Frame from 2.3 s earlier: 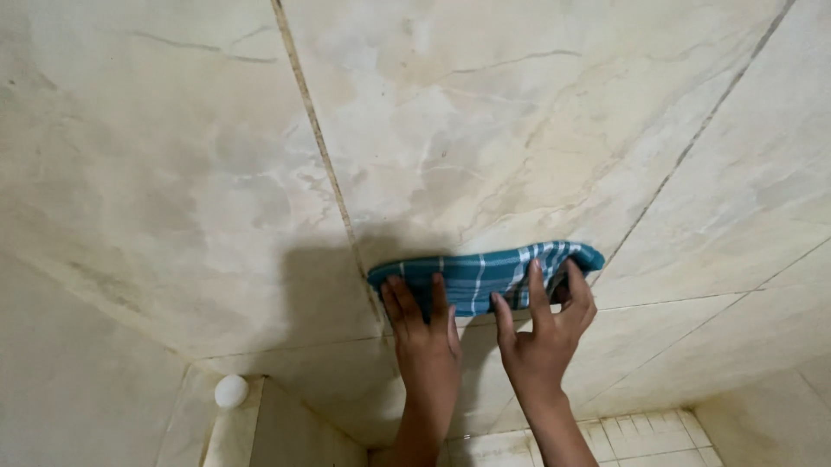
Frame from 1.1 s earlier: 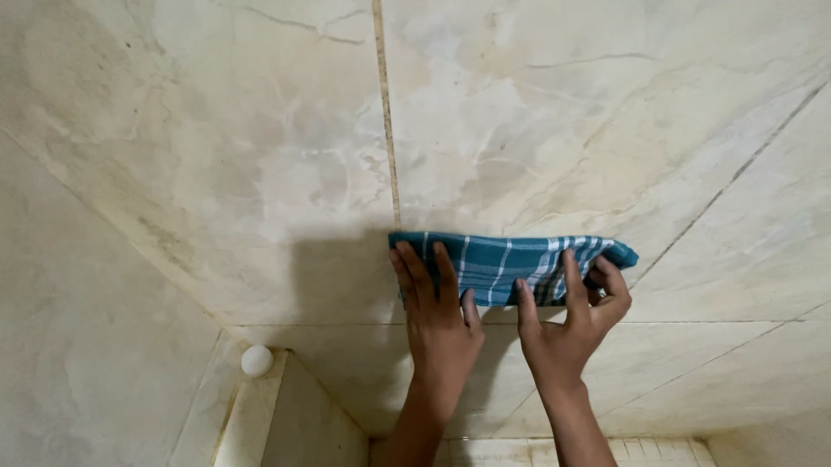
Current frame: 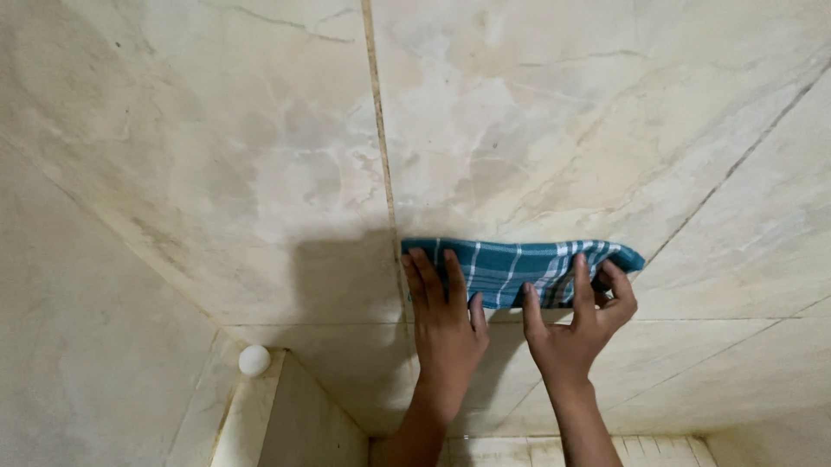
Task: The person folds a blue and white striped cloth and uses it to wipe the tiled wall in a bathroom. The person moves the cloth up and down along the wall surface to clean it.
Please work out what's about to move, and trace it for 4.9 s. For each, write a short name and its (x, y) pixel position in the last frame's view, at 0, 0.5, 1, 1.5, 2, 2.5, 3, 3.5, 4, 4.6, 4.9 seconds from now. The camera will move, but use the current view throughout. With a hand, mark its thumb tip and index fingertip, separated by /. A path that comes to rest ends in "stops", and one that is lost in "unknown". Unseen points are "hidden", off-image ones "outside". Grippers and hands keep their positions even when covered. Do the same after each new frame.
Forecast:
blue and white striped cloth: (517, 272) (522, 276) (545, 301) (571, 329) (570, 338) (592, 339) (661, 337) (685, 327) (639, 325) (625, 335) (643, 336)
left hand: (476, 292)/(444, 251) (484, 296)/(454, 257) (501, 321)/(472, 283) (522, 344)/(497, 306) (528, 349)/(520, 308) (559, 350)/(548, 307) (620, 351)/(612, 309) (642, 344)/(630, 303) (599, 343)/(586, 300) (593, 352)/(568, 308) (614, 352)/(587, 309)
right hand: (533, 286)/(579, 254) (536, 289)/(581, 258) (555, 310)/(603, 283) (576, 343)/(631, 320) (564, 357)/(621, 331) (598, 355)/(653, 328) (669, 353)/(737, 323) (678, 350)/(737, 315) (653, 344)/(709, 313) (635, 347)/(692, 318) (651, 353)/(715, 321)

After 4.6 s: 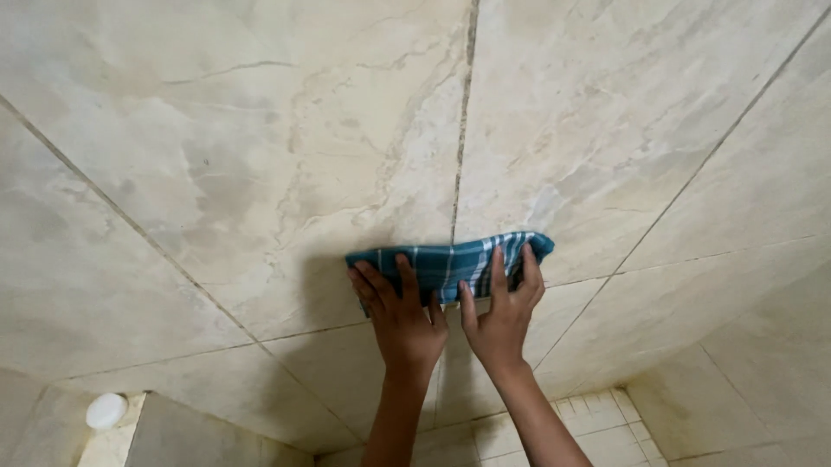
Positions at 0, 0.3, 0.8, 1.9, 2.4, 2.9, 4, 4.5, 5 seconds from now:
blue and white striped cloth: (452, 271) (464, 269) (478, 273) (539, 265) (540, 265) (554, 269) (592, 250) (595, 240) (575, 245)
left hand: (433, 293)/(397, 254) (450, 289)/(409, 252) (468, 297)/(420, 262) (520, 283)/(482, 257) (532, 281)/(488, 254) (553, 279)/(507, 251) (584, 269)/(535, 245) (580, 260)/(534, 235) (568, 265)/(511, 233)
right hand: (465, 281)/(496, 245) (476, 285)/(511, 245) (498, 291)/(524, 253) (545, 275)/(589, 242) (556, 279)/(596, 247) (575, 281)/(614, 250) (613, 265)/(641, 220) (601, 255)/(648, 208) (580, 269)/(630, 223)

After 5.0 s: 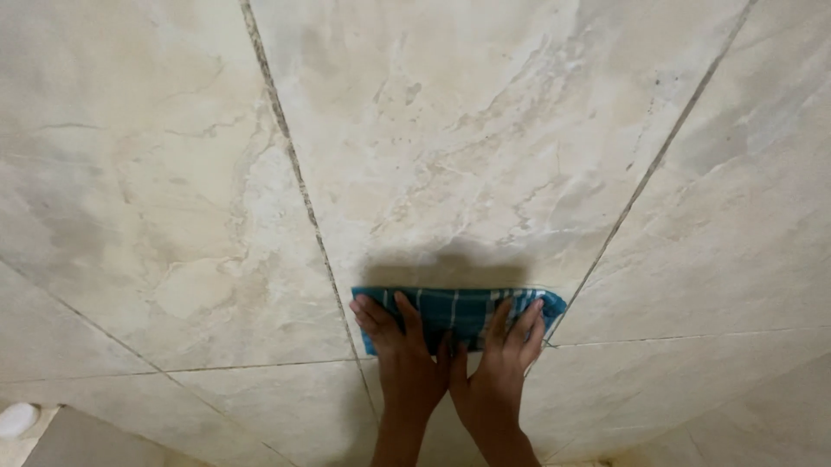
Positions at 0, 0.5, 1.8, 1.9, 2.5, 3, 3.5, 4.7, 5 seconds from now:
blue and white striped cloth: (456, 315) (453, 314) (456, 333) (454, 338) (468, 335) (467, 332) (469, 335) (436, 335) (427, 334)
left hand: (454, 334)/(394, 295) (453, 327)/(390, 290) (428, 348)/(398, 318) (410, 349)/(395, 319) (420, 348)/(424, 328) (412, 347)/(423, 322) (414, 351)/(421, 323) (382, 349)/(383, 324) (373, 350)/(371, 322)
right hand: (457, 342)/(507, 300) (464, 338)/(507, 299) (487, 341)/(504, 322) (490, 338)/(504, 319) (510, 333)/(515, 322) (517, 331)/(520, 316) (520, 335)/(523, 322) (478, 335)/(492, 314) (473, 328)/(487, 307)

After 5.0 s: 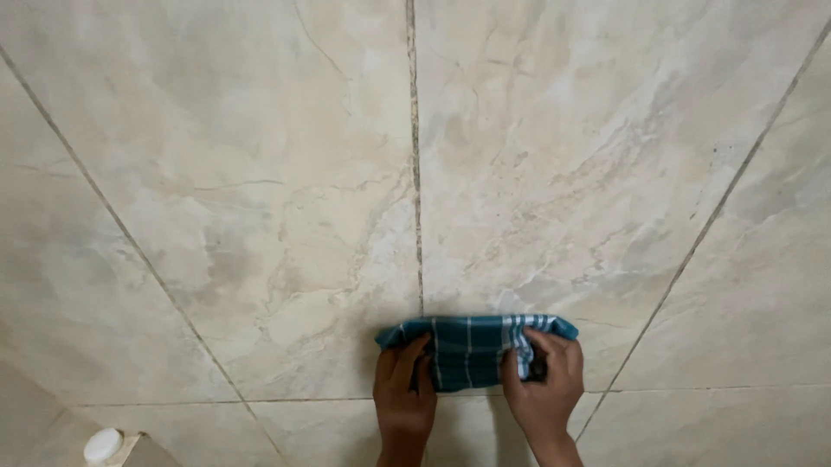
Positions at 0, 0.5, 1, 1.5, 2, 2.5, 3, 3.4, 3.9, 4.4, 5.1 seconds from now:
blue and white striped cloth: (473, 350) (466, 347) (458, 348) (451, 351) (451, 353) (469, 349) (454, 347) (415, 341) (407, 342) (407, 343) (397, 332)
left hand: (422, 362)/(424, 335) (416, 356)/(416, 331) (407, 358)/(398, 333) (403, 361)/(396, 334) (400, 359)/(392, 334) (420, 360)/(408, 334) (402, 361)/(394, 333) (365, 355)/(361, 326) (360, 352)/(352, 328) (361, 351)/(353, 329) (351, 343)/(344, 321)
right hand: (514, 348)/(529, 328) (505, 348)/(518, 330) (499, 351)/(513, 331) (491, 353)/(506, 336) (491, 357)/(506, 343) (509, 351)/(520, 335) (492, 349)/(502, 332) (454, 342)/(465, 325) (443, 343)/(454, 329) (445, 341)/(450, 328) (439, 328)/(442, 316)

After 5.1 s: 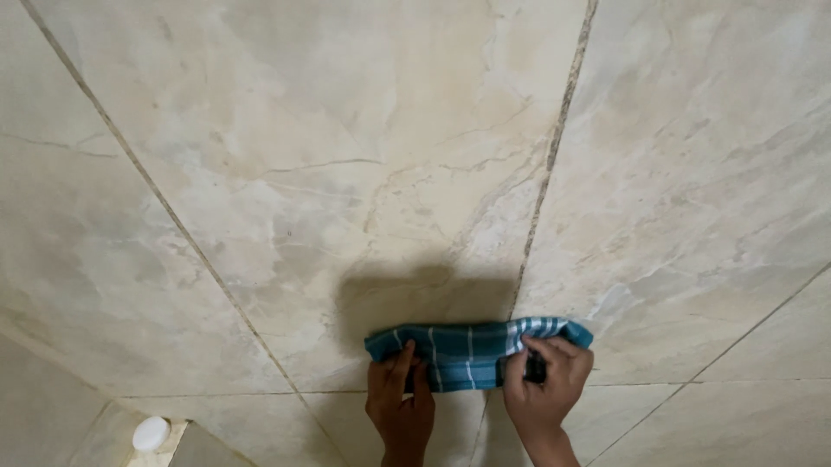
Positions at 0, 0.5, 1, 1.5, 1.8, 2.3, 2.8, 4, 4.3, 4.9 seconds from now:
blue and white striped cloth: (474, 354) (478, 359) (476, 361) (470, 360) (473, 356) (464, 356) (455, 358) (453, 358) (449, 359) (447, 358)
left hand: (418, 365)/(411, 342) (418, 368)/(417, 348) (416, 368)/(416, 346) (410, 367)/(413, 349) (410, 366)/(413, 344) (405, 367)/(405, 343) (396, 365)/(397, 344) (393, 369)/(396, 346) (390, 369)/(392, 345) (389, 365)/(388, 343)
right hand: (522, 350)/(528, 338) (525, 358)/(529, 349) (522, 361)/(527, 350) (515, 360)/(521, 350) (518, 356)/(525, 345) (513, 355)/(516, 345) (501, 359)/(506, 352) (501, 359)/(509, 345) (497, 360)/(503, 347) (490, 361)/(501, 344)

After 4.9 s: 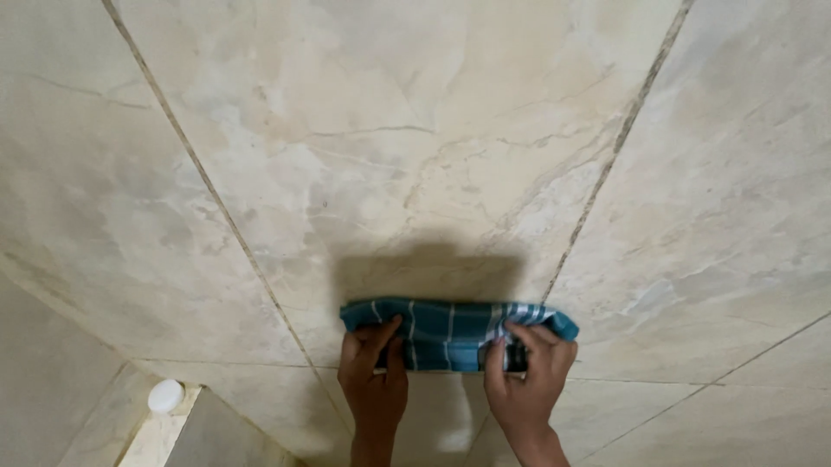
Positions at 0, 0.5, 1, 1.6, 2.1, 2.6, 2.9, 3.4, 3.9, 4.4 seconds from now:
blue and white striped cloth: (454, 336) (444, 341) (432, 345) (421, 335) (405, 340) (385, 345) (370, 344) (373, 340) (389, 349) (417, 353)
left hand: (395, 340)/(396, 318) (387, 346)/(387, 323) (375, 350)/(374, 328) (360, 342)/(353, 310) (347, 348)/(337, 317) (328, 352)/(321, 322) (314, 345)/(309, 317) (319, 344)/(313, 316) (343, 356)/(333, 333) (367, 360)/(354, 332)
right hand: (499, 341)/(511, 324) (487, 346)/(497, 331) (470, 353)/(481, 335) (463, 341)/(474, 326) (451, 345)/(456, 329) (426, 359)/(431, 341) (410, 355)/(416, 336) (410, 348)/(421, 334) (436, 350)/(443, 335) (462, 358)/(475, 339)

